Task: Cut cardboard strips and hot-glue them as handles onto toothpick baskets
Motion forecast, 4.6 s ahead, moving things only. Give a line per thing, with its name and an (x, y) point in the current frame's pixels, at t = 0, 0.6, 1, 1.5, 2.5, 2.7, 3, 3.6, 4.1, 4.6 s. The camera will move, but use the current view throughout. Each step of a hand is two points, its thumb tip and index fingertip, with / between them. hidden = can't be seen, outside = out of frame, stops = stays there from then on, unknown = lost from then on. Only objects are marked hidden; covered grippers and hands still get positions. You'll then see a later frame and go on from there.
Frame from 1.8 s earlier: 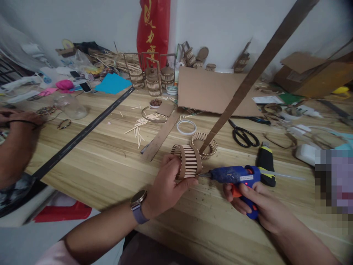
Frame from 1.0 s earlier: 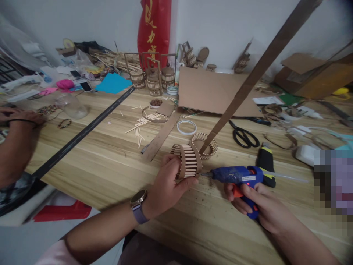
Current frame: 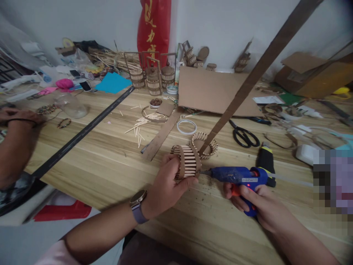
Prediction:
round toothpick basket without handle: (186, 162) (185, 161) (185, 162) (185, 161) (186, 167) (185, 167) (188, 172) (189, 173) (191, 178) (192, 177)
left hand: (198, 175)/(193, 167) (196, 173)/(190, 167) (196, 174)/(190, 168) (196, 174)/(190, 169) (193, 168)/(189, 163) (193, 167)/(188, 163) (197, 190)/(187, 185) (186, 188)/(195, 163) (187, 193)/(198, 167) (188, 195)/(198, 174)
right hand: (238, 186)/(228, 196) (233, 185)/(225, 194) (238, 187)/(229, 198) (234, 186)/(225, 194) (236, 183)/(225, 192) (238, 182)/(226, 190) (247, 183)/(233, 192) (248, 185)/(234, 194) (248, 184)/(235, 193) (247, 183)/(235, 191)

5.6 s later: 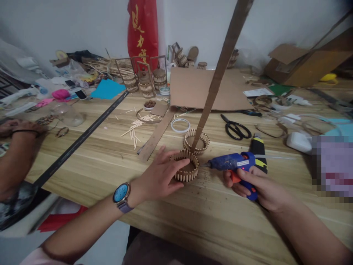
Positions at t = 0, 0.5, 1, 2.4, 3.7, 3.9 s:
blue hot glue gun: (236, 164) (237, 164) (237, 163) (250, 145) (227, 141) (229, 139)
left hand: (181, 182)/(190, 164) (184, 183)/(179, 185) (183, 182)/(178, 184) (184, 183)/(179, 183) (182, 182)/(187, 166) (187, 181)/(192, 162)
right hand: (236, 170)/(228, 182) (236, 171)/(228, 182) (237, 171)/(227, 182) (242, 165)/(237, 149) (220, 162)/(225, 146) (191, 187)/(189, 162)

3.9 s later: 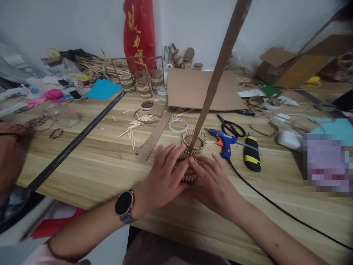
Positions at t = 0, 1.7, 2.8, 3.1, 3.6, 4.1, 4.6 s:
round toothpick basket without handle: (188, 169) (238, 160) (205, 145) stops
toothpick basket with long cardboard strip handle: (194, 140) (195, 142) (188, 152) (188, 152) (189, 154) (191, 155) (195, 156)
left hand: (186, 180)/(190, 161) (192, 154)/(189, 138) (187, 160)/(190, 145) (186, 160)/(189, 146) (187, 161)/(189, 146) (186, 154)/(190, 142) (191, 157)/(199, 157)
right hand: (190, 185)/(188, 160) (232, 172)/(254, 144) (198, 159)/(191, 144) (200, 159)/(195, 145) (200, 158)/(194, 146) (198, 161)/(194, 144) (202, 162)/(199, 144)

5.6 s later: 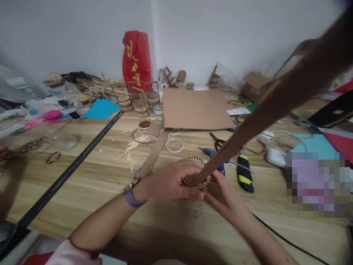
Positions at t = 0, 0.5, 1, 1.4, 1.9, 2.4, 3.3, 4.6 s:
round toothpick basket without handle: (196, 169) (176, 177) stops
left hand: (209, 203)/(213, 184) (206, 187)/(226, 190) (209, 189)/(226, 193) (208, 187)/(218, 195) (203, 178)/(210, 171) (209, 175)/(209, 176) (206, 172)/(208, 171) (201, 161)/(197, 174)
right hand: (203, 189)/(204, 166) (204, 190)/(203, 166) (220, 189)/(210, 166) (201, 179)/(186, 169) (200, 176)/(185, 168) (199, 177)/(189, 172) (202, 166)/(203, 175) (211, 144)/(201, 147)

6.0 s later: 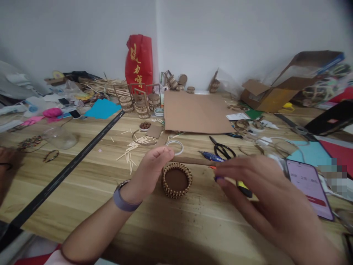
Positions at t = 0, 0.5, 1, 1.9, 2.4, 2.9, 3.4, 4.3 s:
left hand: (173, 151)/(166, 163) (174, 141)/(173, 155) (211, 161)/(196, 163) (210, 162)/(200, 165) (211, 164)/(194, 166) (210, 164)/(192, 167) (154, 128)/(151, 125) unknown
right hand: (218, 182)/(209, 178) (209, 164)/(202, 162) (211, 163)/(208, 164) (210, 162)/(208, 162) (203, 168)/(201, 171) (202, 170)/(199, 172) (205, 170)/(202, 172) (200, 172)/(199, 173)

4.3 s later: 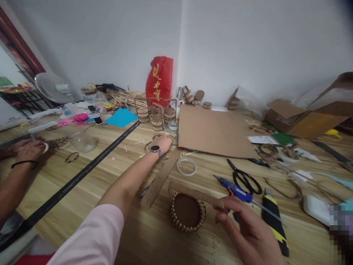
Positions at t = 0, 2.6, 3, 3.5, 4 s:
round toothpick basket without handle: (188, 210) (187, 208) (193, 203) (204, 200) (209, 177)
toothpick basket with long cardboard strip handle: (186, 227) (185, 226) (189, 219) (185, 192) (185, 192)
short narrow cardboard strip: hidden (221, 184) (235, 186) (257, 187) (270, 191)
right hand: (217, 210)/(216, 210) (204, 218)/(201, 221) (209, 219)/(204, 217) (220, 218)/(218, 217) (232, 218)/(229, 218)

